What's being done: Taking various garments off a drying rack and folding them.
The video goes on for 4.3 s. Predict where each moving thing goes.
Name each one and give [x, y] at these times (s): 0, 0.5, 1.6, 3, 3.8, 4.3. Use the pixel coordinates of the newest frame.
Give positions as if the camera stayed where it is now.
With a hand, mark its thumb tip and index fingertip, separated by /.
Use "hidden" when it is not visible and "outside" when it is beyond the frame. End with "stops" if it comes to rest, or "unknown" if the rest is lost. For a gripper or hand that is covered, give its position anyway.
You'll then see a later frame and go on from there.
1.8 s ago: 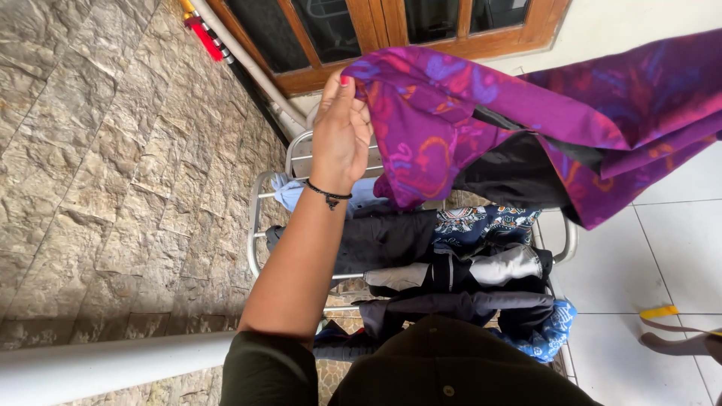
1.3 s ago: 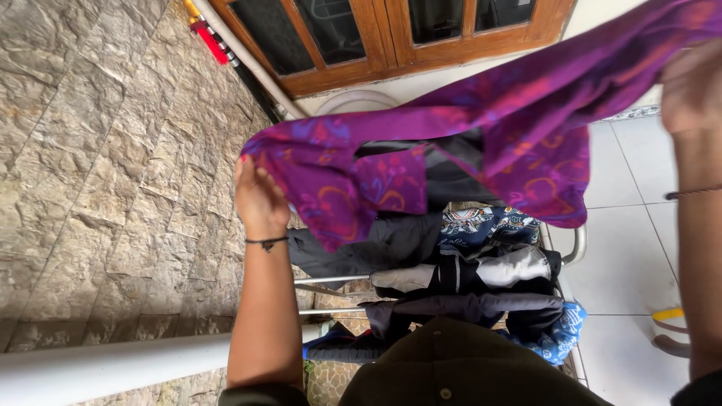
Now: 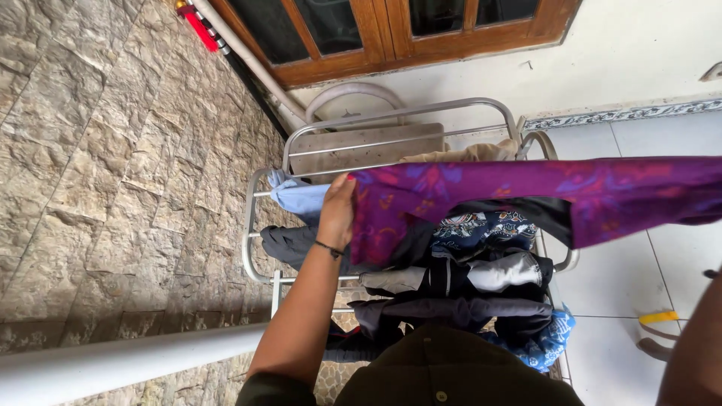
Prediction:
purple patterned garment: [519, 194] [483, 147] [446, 180] [441, 192] [467, 187] [470, 184]
left hand: [352, 177]/[359, 172] [324, 115]/[333, 114] [392, 200]/[385, 180] [373, 183]/[368, 179] [386, 186]/[373, 174] [397, 197]/[369, 171]

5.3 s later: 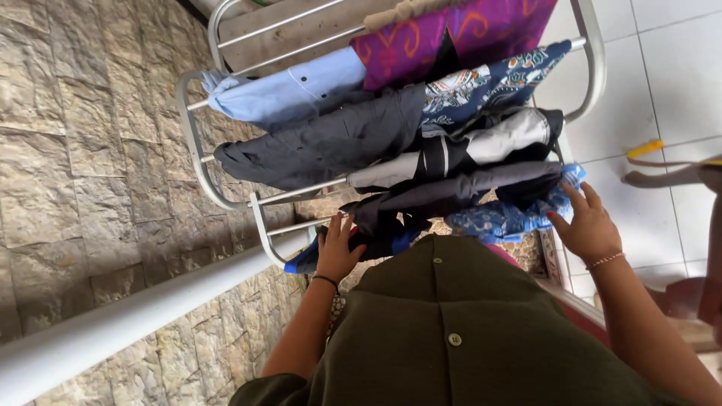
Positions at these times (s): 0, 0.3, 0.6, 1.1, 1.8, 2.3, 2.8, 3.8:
blue shirt with white print: [517, 217] [517, 217] [517, 217] [517, 217] [510, 223] [515, 217] [525, 202] [411, 245]
left hand: [364, 243]/[353, 213] [361, 243]/[352, 229] [379, 236]/[362, 222] [367, 227]/[358, 223] [371, 250]/[366, 246] [370, 249]/[366, 245] [390, 251]/[391, 234] [367, 243]/[379, 226]
right hand: [549, 217]/[563, 186] [519, 236]/[529, 210] [476, 246]/[480, 227] [474, 250]/[476, 228] [507, 233]/[501, 222] [561, 223]/[556, 222] [583, 208]/[582, 205] [462, 230]/[467, 209]

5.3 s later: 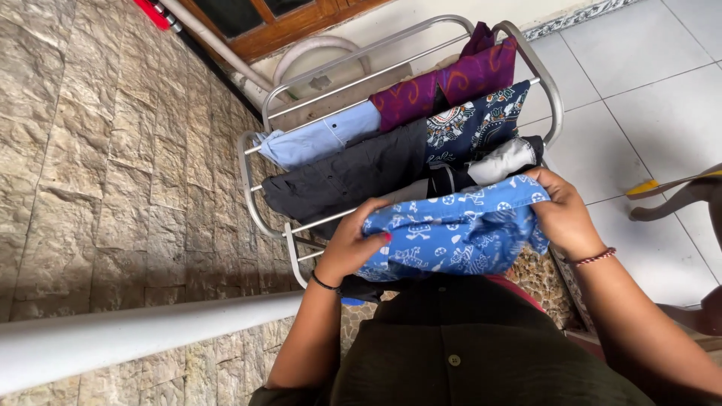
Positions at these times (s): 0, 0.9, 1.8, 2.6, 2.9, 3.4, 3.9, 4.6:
blue shirt with white print: [457, 235] [466, 248] [517, 236] [579, 191] [593, 187] [600, 177] [528, 197] [530, 228]
left hand: [388, 243]/[393, 209] [521, 236]/[525, 220] [530, 223]/[515, 222] [561, 225]/[550, 207] [486, 234]/[473, 233] [445, 196]/[447, 189] [505, 182]/[499, 168] [506, 195]/[513, 194]
right hand: [519, 188]/[513, 187] [550, 224]/[531, 214] [540, 229]/[530, 190] [671, 136]/[678, 125] outside outside [543, 222]/[516, 215] [521, 240]/[499, 237]

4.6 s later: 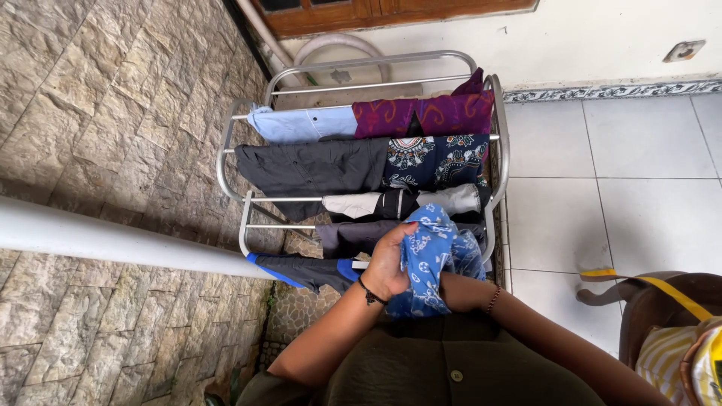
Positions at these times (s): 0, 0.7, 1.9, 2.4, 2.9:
blue shirt with white print: [434, 259] [417, 252] [422, 255] [421, 256] [433, 262]
left hand: [419, 223]/[431, 225] [387, 217]/[402, 222] [389, 224]/[406, 227] [382, 228]/[391, 220] [391, 241]/[402, 245]
right hand: [425, 267]/[410, 259] [448, 262]/[442, 260] [465, 259]/[445, 266] [477, 258]/[468, 259] [480, 253]/[460, 258]

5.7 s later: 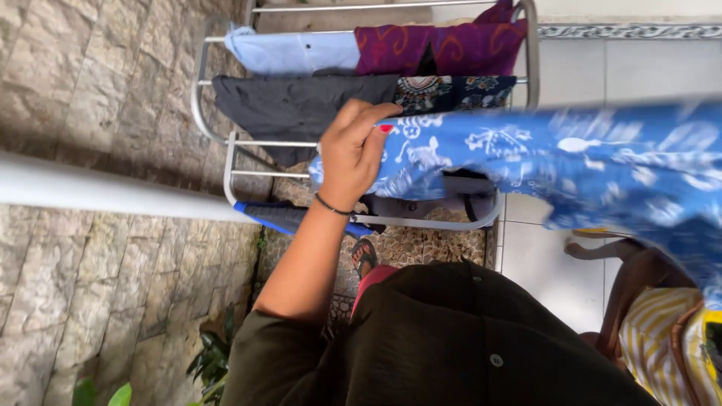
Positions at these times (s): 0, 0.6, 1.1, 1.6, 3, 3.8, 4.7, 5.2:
blue shirt with white print: [541, 164] [428, 298] [419, 208] [410, 186] [404, 234] [410, 217] [395, 202] [392, 209]
left hand: [382, 124]/[399, 112] [279, 319]/[303, 304] [337, 176]/[333, 161] [366, 221]/[362, 198] [276, 212]/[280, 209] [363, 200]/[360, 192] [362, 213]/[353, 201] [346, 238]/[340, 226]

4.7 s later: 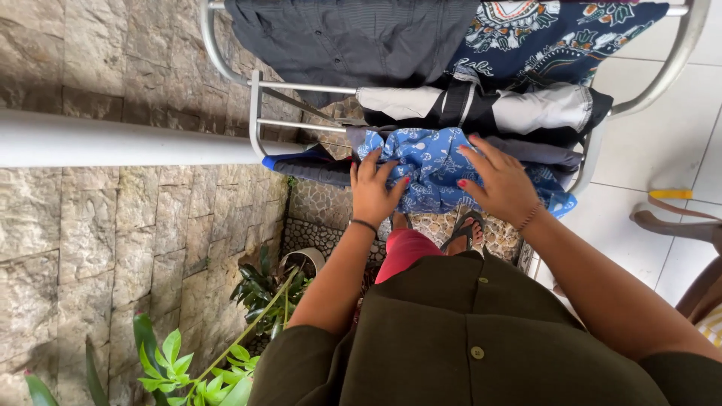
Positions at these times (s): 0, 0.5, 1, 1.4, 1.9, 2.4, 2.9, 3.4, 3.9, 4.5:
blue shirt with white print: [446, 169] [439, 173] [445, 199] [447, 197] [470, 194] [480, 197] [478, 192] [465, 190] [487, 193] [450, 192]
left hand: [404, 178]/[394, 162] [383, 201]/[376, 188] [383, 207]/[386, 214] [420, 192]/[418, 190] [399, 171]/[381, 162] [402, 170]/[397, 150] [500, 189]/[495, 176] [524, 183]/[532, 181] [465, 165]/[466, 157] [420, 202]/[408, 178]
right hand: [461, 180]/[461, 146] [446, 165]/[457, 170] [430, 175]/[452, 190] [448, 194]/[445, 195] [472, 219]/[471, 217] [524, 240]/[534, 228] [520, 237]/[517, 231] [515, 224]/[545, 221] [523, 249]/[529, 245] [488, 215]/[506, 199]

